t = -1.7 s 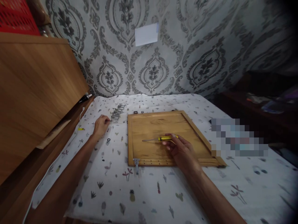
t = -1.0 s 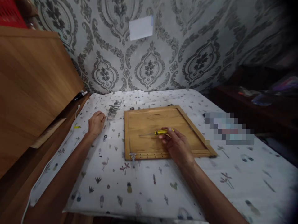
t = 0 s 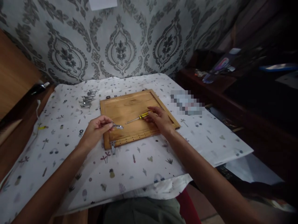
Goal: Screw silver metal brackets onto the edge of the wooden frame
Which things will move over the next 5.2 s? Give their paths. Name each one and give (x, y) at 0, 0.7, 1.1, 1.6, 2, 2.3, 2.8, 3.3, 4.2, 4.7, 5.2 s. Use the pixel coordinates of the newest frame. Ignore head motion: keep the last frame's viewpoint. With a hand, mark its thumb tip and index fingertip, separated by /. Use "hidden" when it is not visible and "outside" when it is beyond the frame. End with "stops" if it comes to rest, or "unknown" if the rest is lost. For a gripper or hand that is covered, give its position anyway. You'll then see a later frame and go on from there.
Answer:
silver metal bracket: (118, 127) (121, 135) (122, 140) (120, 141) stops
left hand: (115, 125)/(111, 124) (122, 132)/(119, 131) (114, 130)/(116, 131) (110, 134)/(117, 137) (107, 137)/(118, 140) (107, 137)/(119, 140) (106, 137)/(119, 140) (107, 138)/(120, 141) stops
right hand: (146, 110)/(146, 108) (124, 142)/(124, 143) (121, 144)/(127, 151) (117, 146)/(124, 154) (116, 147)/(121, 154) (116, 147)/(121, 154) (116, 147)/(122, 155) (116, 147)/(122, 155) stops

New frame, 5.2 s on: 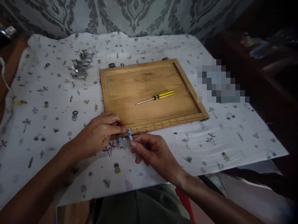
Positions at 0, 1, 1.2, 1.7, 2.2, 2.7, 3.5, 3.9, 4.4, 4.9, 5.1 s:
left hand: (114, 126)/(128, 132) (113, 127)/(127, 132) (115, 128)/(128, 133) (116, 127)/(129, 132) (115, 126)/(129, 132) (114, 126)/(128, 131) (109, 123)/(124, 127) (109, 123)/(124, 128) stops
right hand: (128, 142)/(133, 151) (132, 141)/(131, 147) (139, 141)/(133, 140) (140, 141)/(131, 137) (141, 142)/(131, 140) stops

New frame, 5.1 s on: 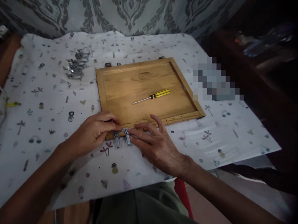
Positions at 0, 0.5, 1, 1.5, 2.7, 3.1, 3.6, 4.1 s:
left hand: (107, 125)/(123, 129) (107, 126)/(123, 129) (106, 126)/(123, 130) (107, 122)/(122, 128) (65, 94)/(73, 92) (111, 144)/(111, 123) (118, 149)/(110, 134) (119, 146)/(108, 136)

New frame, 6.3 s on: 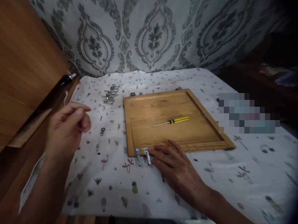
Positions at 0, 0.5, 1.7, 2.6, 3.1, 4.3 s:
left hand: (85, 108)/(90, 110) (100, 106)/(105, 105) (137, 134)/(133, 134) (144, 140)/(142, 144) (147, 146)/(144, 148) (149, 150)/(145, 152)

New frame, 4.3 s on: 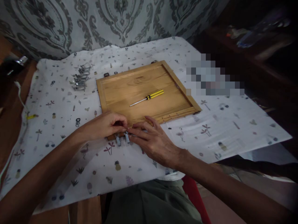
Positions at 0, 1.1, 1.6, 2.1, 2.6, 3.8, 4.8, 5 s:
left hand: (126, 130)/(123, 132) (127, 130)/(123, 132) (128, 149)/(120, 127) (131, 141)/(123, 132) (132, 142)/(124, 133) (133, 143)/(122, 136) stops
right hand: (136, 139)/(127, 139) (139, 140)/(127, 139) (137, 139)/(127, 138) (135, 140)/(127, 138) (136, 139)/(128, 139) (71, 104)/(69, 97) (124, 133)/(127, 135) (125, 133)/(125, 134)

